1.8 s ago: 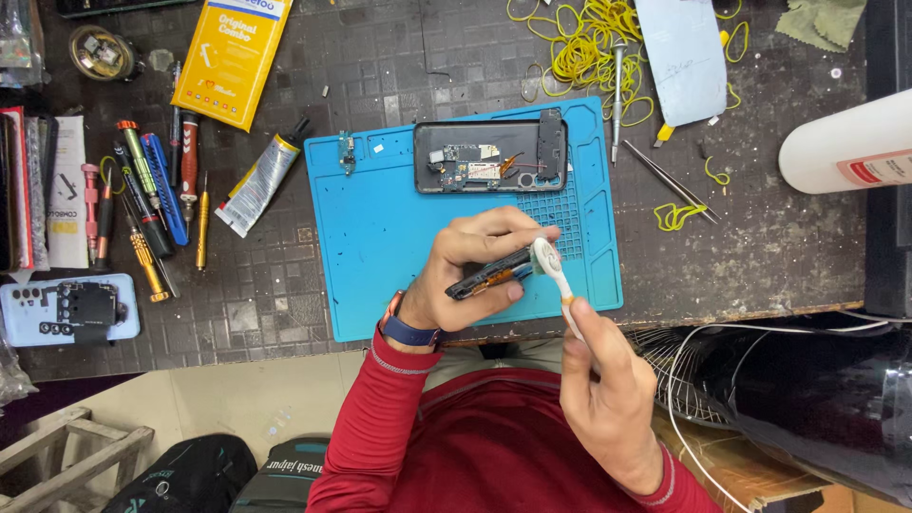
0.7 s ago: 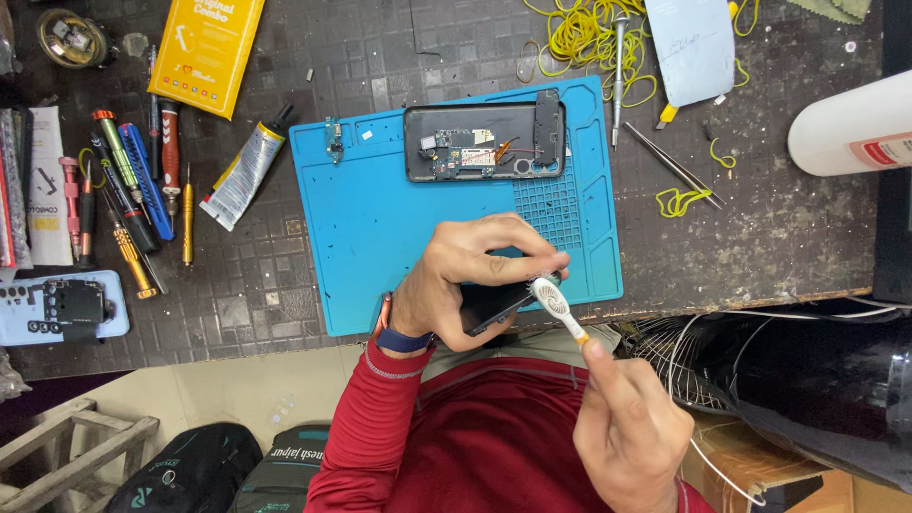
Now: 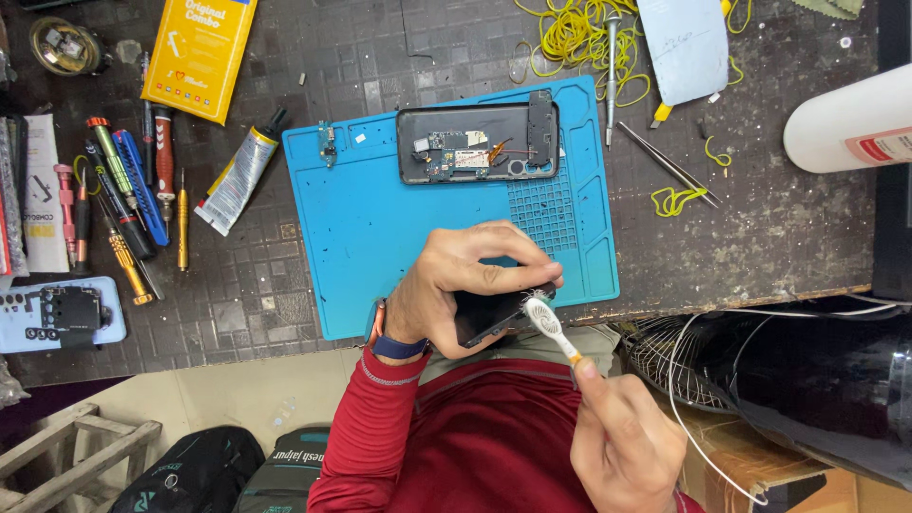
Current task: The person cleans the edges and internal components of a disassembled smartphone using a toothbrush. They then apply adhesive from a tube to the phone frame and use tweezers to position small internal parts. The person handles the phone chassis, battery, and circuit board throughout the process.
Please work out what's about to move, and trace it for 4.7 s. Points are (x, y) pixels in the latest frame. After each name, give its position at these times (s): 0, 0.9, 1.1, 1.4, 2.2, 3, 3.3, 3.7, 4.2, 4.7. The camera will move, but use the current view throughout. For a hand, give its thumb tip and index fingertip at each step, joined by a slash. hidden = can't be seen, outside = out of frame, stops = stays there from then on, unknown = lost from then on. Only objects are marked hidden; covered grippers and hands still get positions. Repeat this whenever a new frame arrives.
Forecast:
white and orange toothbrush: (576, 361) (606, 353) (600, 358) (587, 351) (583, 338) (561, 338) (573, 331) (557, 346) (589, 344) (562, 343)
black phone chassis with battery: (493, 311) (496, 305) (496, 305) (495, 309) (493, 293) (485, 283) stops
left hand: (511, 326)/(556, 276) (508, 328)/(552, 272) (504, 330)/(551, 273) (515, 326)/(557, 275) (505, 310)/(550, 264) (496, 301)/(540, 254) (497, 299)/(540, 250) (492, 308)/(539, 256) (501, 296)/(538, 250) (493, 303)/(537, 250)
right hand: (588, 378)/(591, 355) (609, 380)/(620, 357) (606, 379)/(618, 362) (601, 374)/(597, 348) (596, 366)/(595, 340) (568, 366)/(573, 338) (584, 364)/(583, 331) (577, 379)/(571, 353) (593, 368)/(601, 346) (578, 372)/(572, 342)

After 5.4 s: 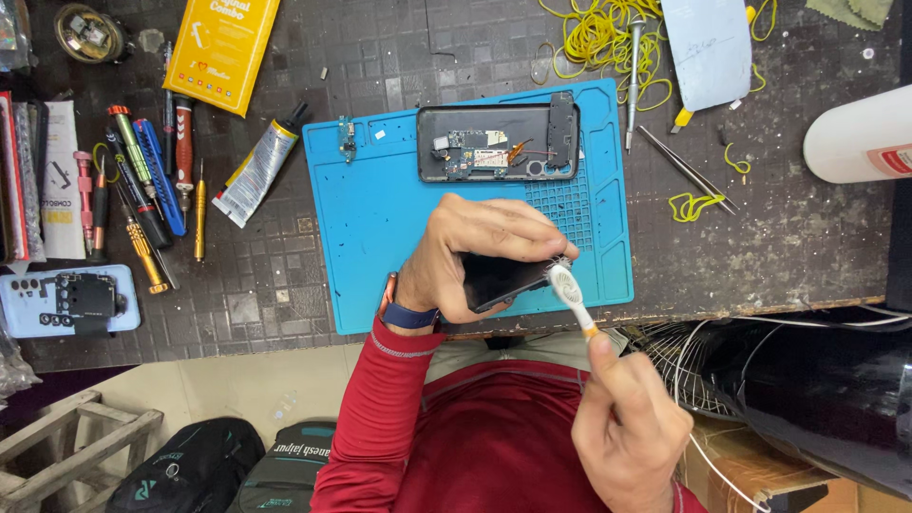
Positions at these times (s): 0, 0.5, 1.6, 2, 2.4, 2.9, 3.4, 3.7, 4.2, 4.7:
white and orange toothbrush: (590, 332) (585, 330) (577, 334) (569, 326) (570, 314) (518, 269) (532, 260) (525, 220) (529, 217) (529, 234)
black phone chassis with battery: (504, 278) (500, 278) (501, 277) (501, 273) (503, 265) (471, 225) (483, 231) (500, 235) stops
left hand: (509, 298)/(556, 247) (501, 301)/(553, 249) (503, 300)/(552, 248) (501, 299)/(552, 243) (500, 283)/(542, 238) (493, 229)/(521, 171) (498, 234)/(528, 165) (515, 224)/(544, 165) (524, 224)/(555, 173) (520, 222)/(557, 168)
right hand: (600, 363)/(602, 332) (597, 363)/(595, 333) (586, 360)/(585, 334) (570, 344)/(580, 328) (566, 328)/(581, 317) (538, 307)/(528, 271) (544, 285)/(535, 255) (542, 267)/(529, 224) (541, 272)/(534, 227) (543, 294)/(535, 242)

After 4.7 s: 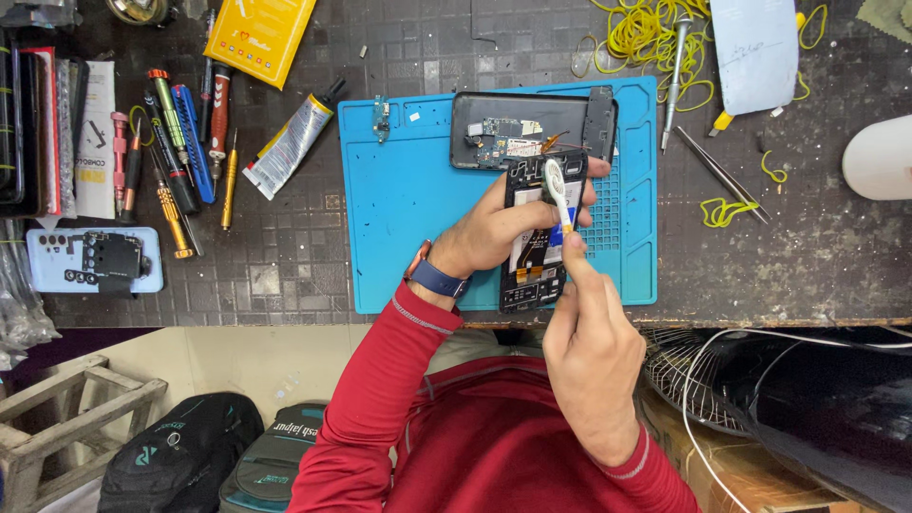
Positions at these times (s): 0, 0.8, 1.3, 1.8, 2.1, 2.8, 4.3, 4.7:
white and orange toothbrush: (567, 228) (612, 251) (557, 215) (558, 220) (556, 225) (563, 226) (667, 239) (635, 228)
black phone chassis with battery: (540, 231) (544, 234) (545, 234) (543, 232) (543, 232) (543, 234) (540, 245) (538, 254)
left hand: (558, 216)/(600, 166) (559, 218)/(600, 175) (561, 216)/(603, 174) (561, 215)/(599, 174) (559, 216)/(595, 174) (558, 211)/(598, 169) (550, 234)/(606, 202) (563, 246)/(605, 220)
right hand: (574, 289)/(574, 236) (612, 307)/(626, 257) (570, 274)/(566, 225) (569, 277)/(564, 224) (570, 286)/(563, 234) (584, 292)/(570, 231) (667, 305)/(682, 247) (647, 285)/(648, 232)

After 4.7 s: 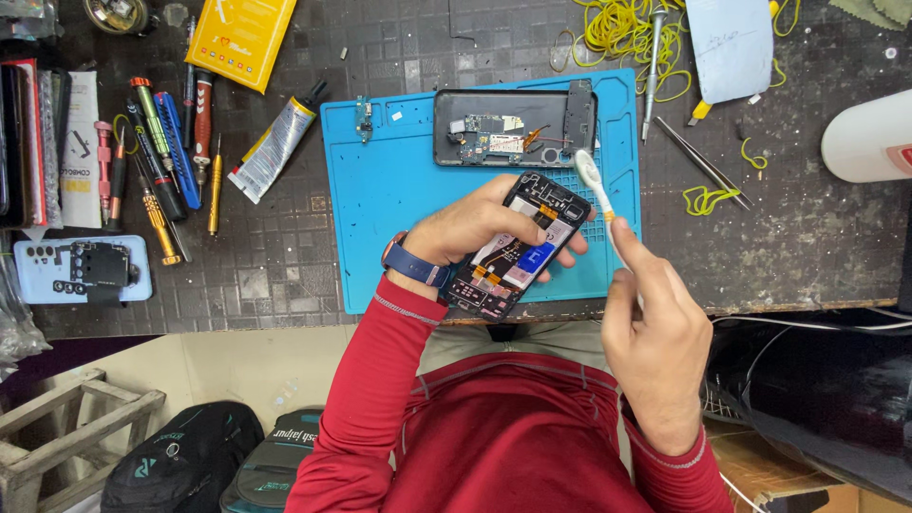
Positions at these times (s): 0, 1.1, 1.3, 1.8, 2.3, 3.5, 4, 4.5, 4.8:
white and orange toothbrush: (610, 217) (638, 211) (612, 229) (685, 262) (587, 305) (627, 236) (636, 222) (655, 212) (657, 208)
black phone chassis with battery: (517, 248) (516, 247) (514, 249) (508, 243) (495, 244) (500, 238) (504, 239) (505, 265) (519, 273)
left hand: (541, 239)/(582, 211) (536, 245)/(586, 223) (535, 248)/(587, 228) (519, 239)/(569, 216) (496, 223)/(537, 197) (509, 214)/(554, 167) (516, 196)/(553, 177) (540, 295)/(540, 244) (553, 275)/(555, 251)
right hand: (625, 273)/(623, 220) (666, 249)/(648, 205) (647, 267)/(625, 229) (702, 298)/(701, 263) (611, 313)/(594, 308) (637, 250)/(641, 231) (643, 244)/(650, 217) (654, 237)/(671, 208) (651, 239)/(680, 204)

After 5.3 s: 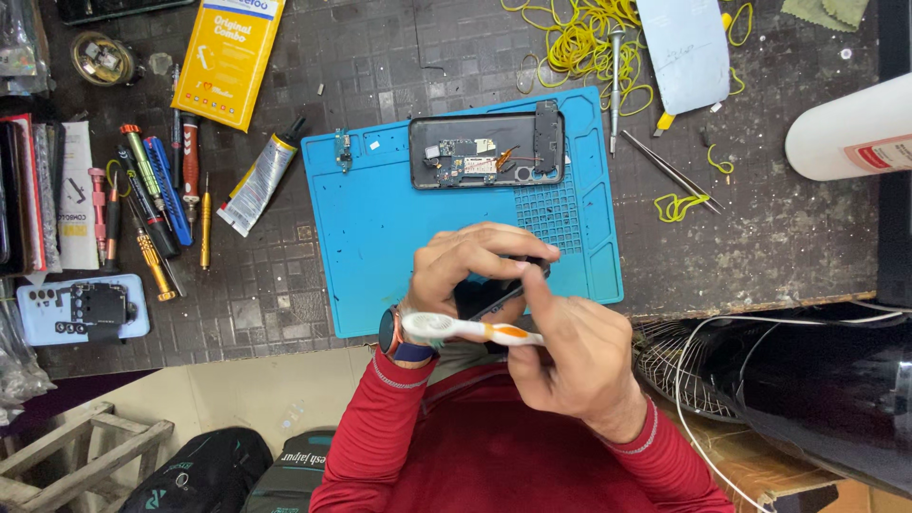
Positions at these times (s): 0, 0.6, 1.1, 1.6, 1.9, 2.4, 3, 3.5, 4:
white and orange toothbrush: (489, 332) (523, 325) (516, 333) (585, 288) (652, 291) (639, 224) (656, 202) (651, 198) (629, 204)
black phone chassis with battery: (497, 288) (514, 281) (518, 297) (518, 306) (518, 304) (472, 224) (434, 203) (452, 216) (468, 225)
left hand: (526, 324)/(520, 271) (533, 310)/(503, 272) (536, 328)/(514, 287) (542, 326)/(524, 290) (541, 323)/(514, 290) (503, 223)/(478, 205) (416, 174)/(454, 160) (449, 188)/(486, 183) (475, 194)/(500, 185)
right hand: (522, 332)/(542, 273) (531, 330)/(558, 253) (526, 346)/(531, 297) (573, 319)/(571, 298) (603, 314)/(613, 290) (621, 264)/(620, 240) (620, 248)/(634, 215) (618, 248)/(628, 218) (607, 250)/(612, 228)

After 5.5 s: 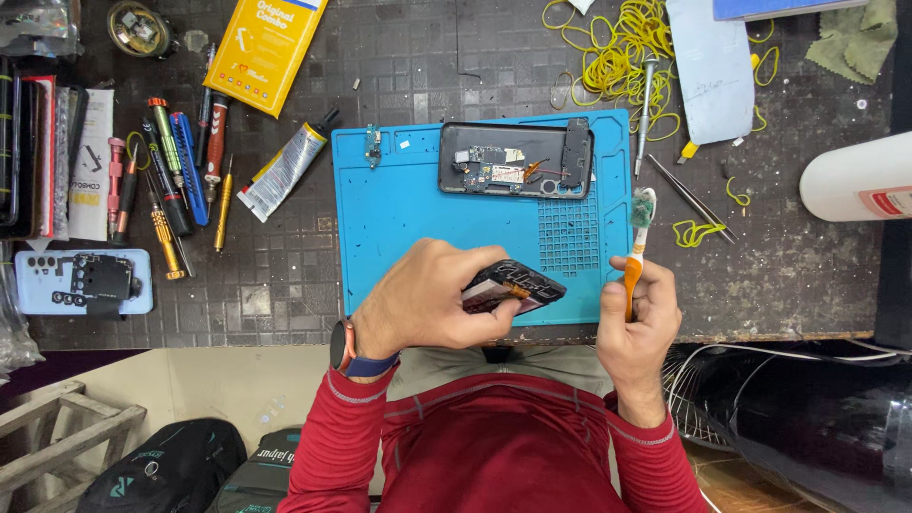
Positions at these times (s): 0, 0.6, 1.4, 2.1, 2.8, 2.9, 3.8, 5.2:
white and orange toothbrush: (636, 258) (692, 237) (685, 224) (651, 209) (700, 207) (693, 201) stops
black phone chassis with battery: (506, 288) (492, 276) (496, 268) (491, 275) stops
left hand: (511, 309)/(500, 288) (535, 289)/(539, 227) (535, 303)/(544, 229) (528, 314)/(536, 222) (496, 237)/(486, 169) (467, 191)/(461, 141) (464, 168)/(461, 157) (459, 162)/(454, 153)
right hand: (612, 279)/(620, 264) (631, 277)/(687, 238) (637, 274)/(703, 224) (652, 275)/(701, 229) (650, 279)/(694, 241) (653, 281)/(701, 244) (642, 279)/(684, 254) (635, 279)/(666, 260)

